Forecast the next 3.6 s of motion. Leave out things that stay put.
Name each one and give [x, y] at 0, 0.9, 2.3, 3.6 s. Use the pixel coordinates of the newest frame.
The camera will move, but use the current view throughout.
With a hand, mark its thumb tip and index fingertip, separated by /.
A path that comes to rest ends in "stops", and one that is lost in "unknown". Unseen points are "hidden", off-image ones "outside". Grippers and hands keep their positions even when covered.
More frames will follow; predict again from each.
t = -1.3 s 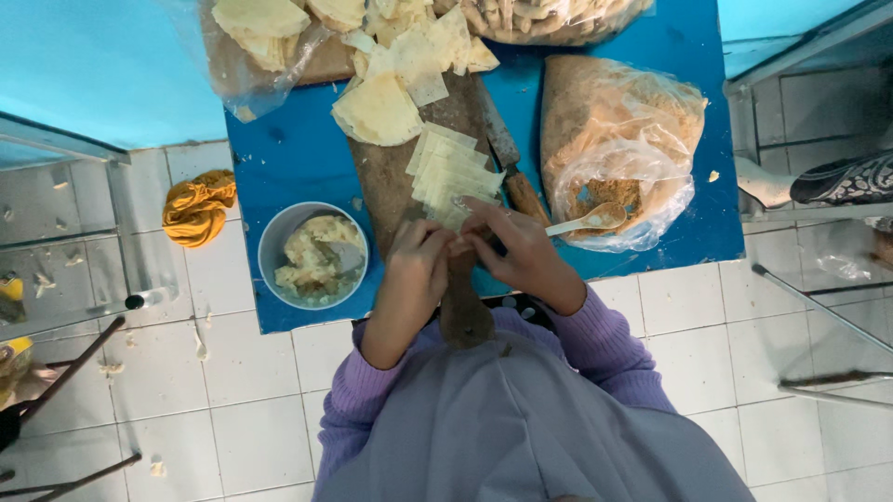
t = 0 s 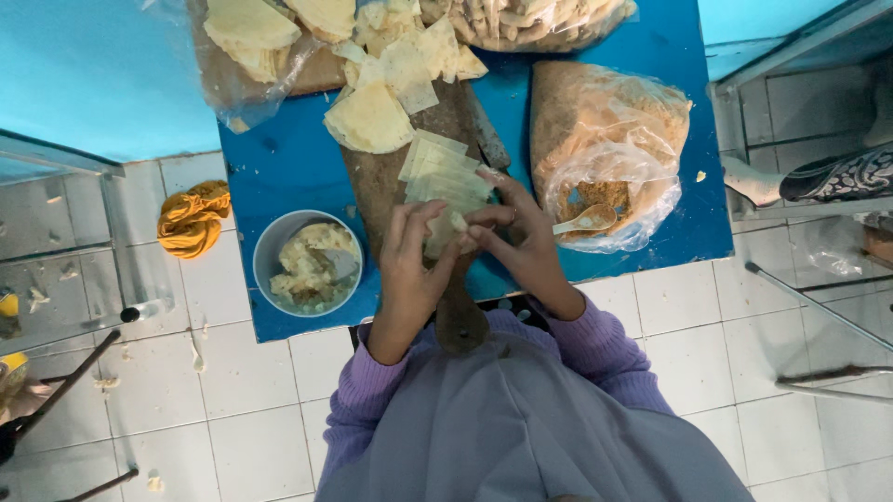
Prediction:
small rolled pastry: [459, 224] [617, 113] hidden hidden
white plastic spoon: [583, 222] [583, 222] [608, 211] [600, 204]
left hand: [462, 238]/[443, 204] [447, 246]/[427, 224] [432, 249]/[412, 232] [432, 245]/[416, 229]
right hand: [477, 231]/[489, 174] [625, 125]/[668, 76] [647, 231]/[679, 209] [617, 226]/[666, 207]

